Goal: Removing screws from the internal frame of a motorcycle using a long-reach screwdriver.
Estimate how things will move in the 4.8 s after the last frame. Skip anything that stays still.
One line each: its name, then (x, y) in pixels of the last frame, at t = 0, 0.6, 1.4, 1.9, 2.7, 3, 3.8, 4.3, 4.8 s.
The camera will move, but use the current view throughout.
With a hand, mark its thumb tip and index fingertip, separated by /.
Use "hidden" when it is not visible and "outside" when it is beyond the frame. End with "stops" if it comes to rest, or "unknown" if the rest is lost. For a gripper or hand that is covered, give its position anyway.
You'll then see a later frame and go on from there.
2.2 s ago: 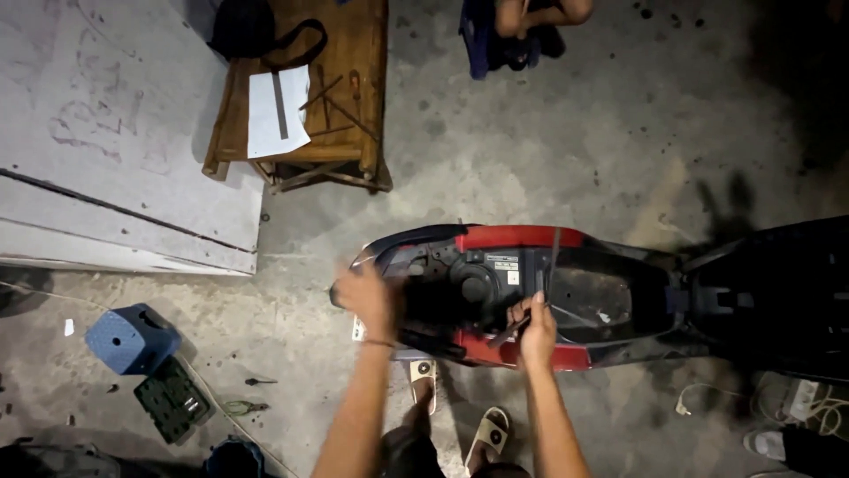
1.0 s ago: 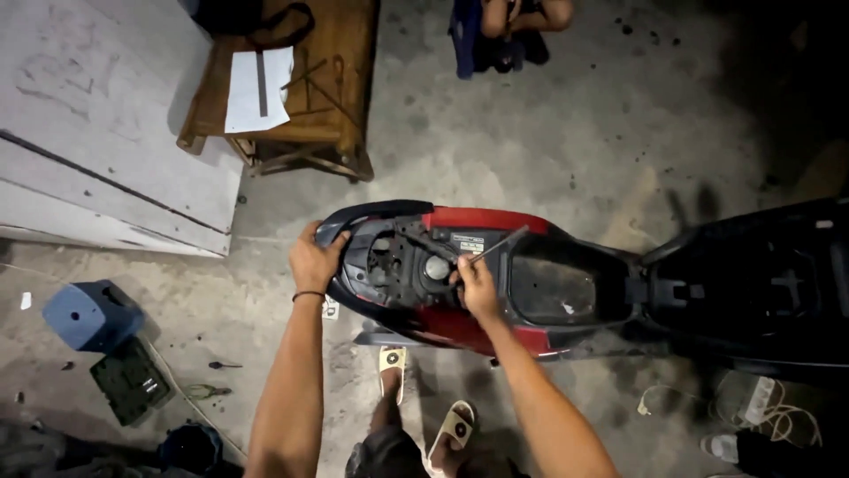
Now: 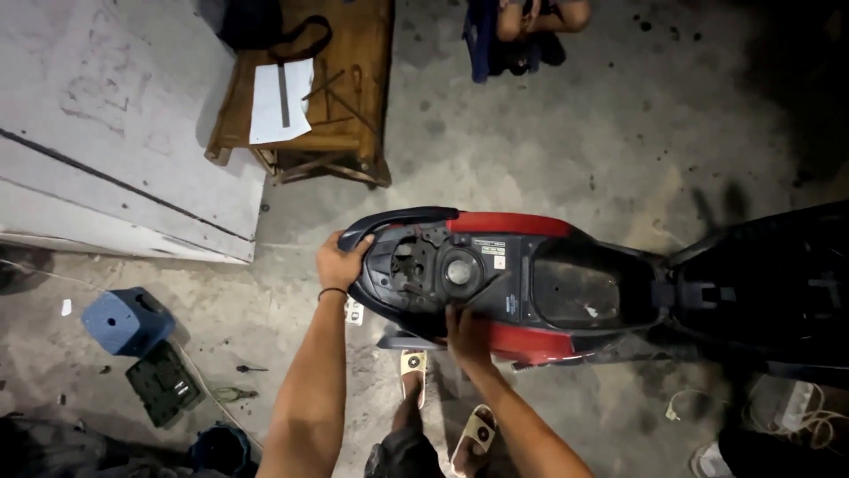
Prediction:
Y-shaped socket wrench: (462, 303) (456, 314) (452, 314) (451, 313) (455, 311) (453, 312) (457, 316) (508, 321) (476, 310)
left hand: (371, 234)/(350, 231) (368, 239)/(341, 249) (366, 239)/(342, 250) (366, 281)/(374, 295) (372, 273)/(369, 290) (376, 271)/(372, 288) (370, 279)/(341, 284) (367, 274)/(363, 279) (370, 275)/(355, 280)
right hand: (447, 307)/(457, 324) (427, 337)/(443, 326) (420, 340)/(436, 331) (420, 339)/(433, 335) (424, 334)/(439, 327) (419, 319)/(437, 323) (436, 328)/(443, 326) (496, 316)/(494, 322) (468, 308)/(464, 307)

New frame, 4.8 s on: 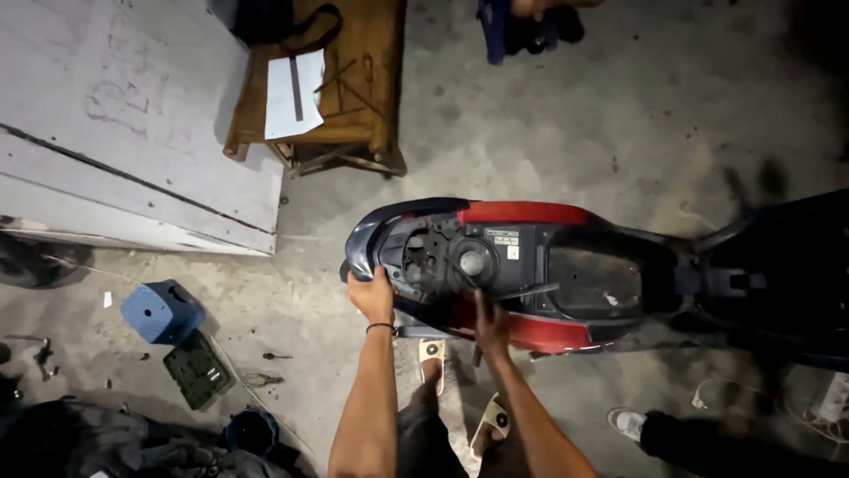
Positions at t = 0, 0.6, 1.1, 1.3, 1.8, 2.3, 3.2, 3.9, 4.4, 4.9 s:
Y-shaped socket wrench: (488, 297) (464, 307) (470, 295) (472, 294) (466, 299) (460, 306) stops
left hand: (380, 266)/(366, 271) (380, 271)/(367, 265) (387, 268)/(367, 269) (394, 275)/(368, 275) (396, 292)/(380, 296) (443, 303)/(435, 313) (440, 301)/(431, 310) (441, 297)/(425, 298) (439, 300)/(419, 302) (438, 302)/(421, 306)
right hand: (480, 296)/(476, 295) (430, 328)/(449, 310) (455, 290)/(457, 304) (454, 290)/(453, 308) (454, 293)/(455, 304) (446, 298)/(451, 300) (450, 303)/(459, 300) (448, 304)/(457, 313) (428, 316)/(445, 306) (439, 321)/(454, 307)

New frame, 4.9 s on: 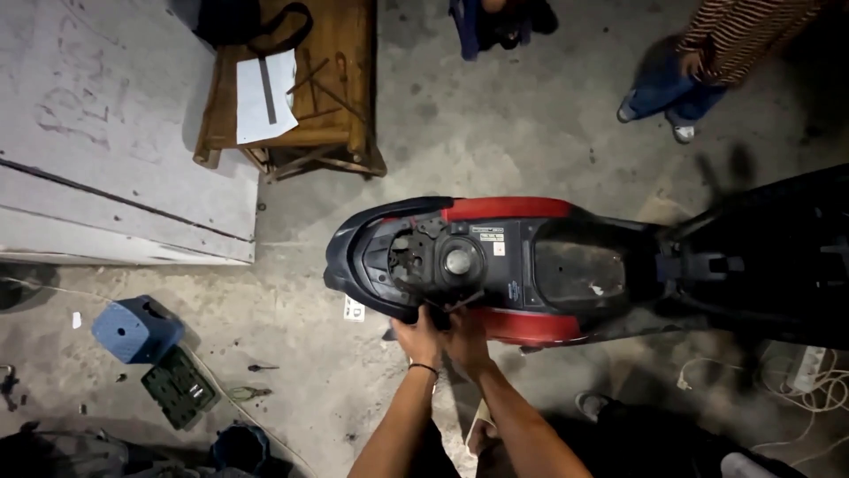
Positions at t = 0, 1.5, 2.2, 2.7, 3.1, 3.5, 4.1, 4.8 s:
Y-shaped socket wrench: (448, 309) hidden hidden (466, 316) (496, 291) (495, 308) (433, 317) (426, 272)
black U-shaped grab rail: (338, 256) (339, 255) (337, 254) (338, 259) (341, 262) (354, 271) stops
left hand: (426, 306)/(408, 310) (408, 296)/(387, 299) (407, 296)/(382, 292) (418, 307)/(391, 307) (428, 339)/(413, 304) (474, 338)/(445, 319) (424, 308)/(433, 310) (421, 262)/(430, 267)
right hand: (427, 325)/(442, 310) (418, 329)/(432, 312) (423, 336)/(438, 320) (453, 316)/(452, 309) (491, 285)/(483, 297) (495, 300)/(485, 330) (495, 299)/(486, 320) (494, 267)/(487, 267)

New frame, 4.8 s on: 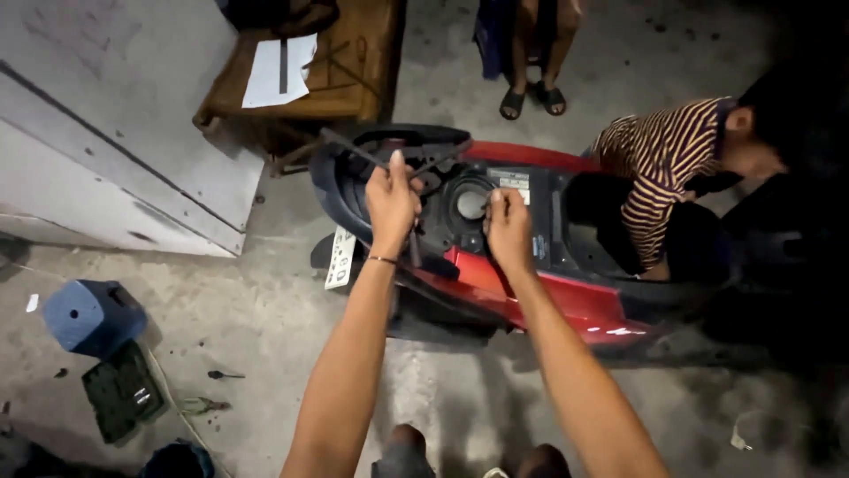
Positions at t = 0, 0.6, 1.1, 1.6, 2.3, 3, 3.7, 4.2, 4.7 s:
Y-shaped socket wrench: (405, 178) (422, 144) (428, 147) (433, 143) (417, 142) (416, 145) (425, 157) (441, 176) (488, 187)
small metal bolts: hidden hidden hidden hidden hidden (536, 304) hidden hidden (457, 444)
left hand: (396, 156)/(410, 175) (430, 130)/(426, 139) (435, 132)/(435, 142) (448, 130)/(440, 141) (429, 131)/(428, 138) (429, 135)/(429, 144) (446, 157)/(442, 159) (459, 182)/(452, 179) (446, 239)/(443, 185)
right hand: (498, 194)/(489, 199) (484, 178)/(481, 175) (489, 179)/(485, 174) (492, 181)/(492, 178) (505, 199)/(506, 183) (562, 229)/(557, 222) unknown

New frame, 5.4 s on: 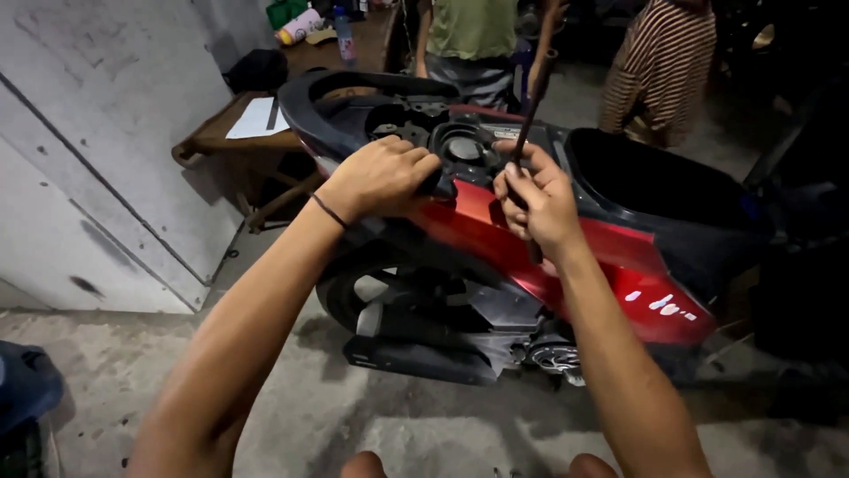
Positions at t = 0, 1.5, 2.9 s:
Y-shaped socket wrench: (517, 157) (555, 153) (553, 159)
black U-shaped grab rail: (296, 104) (318, 83) (286, 101)
left hand: (438, 196)/(429, 170) (451, 207)/(410, 163) (308, 99)/(266, 85)
right hand: (509, 167)/(500, 146) (561, 150)/(537, 136) (555, 152)/(536, 148)

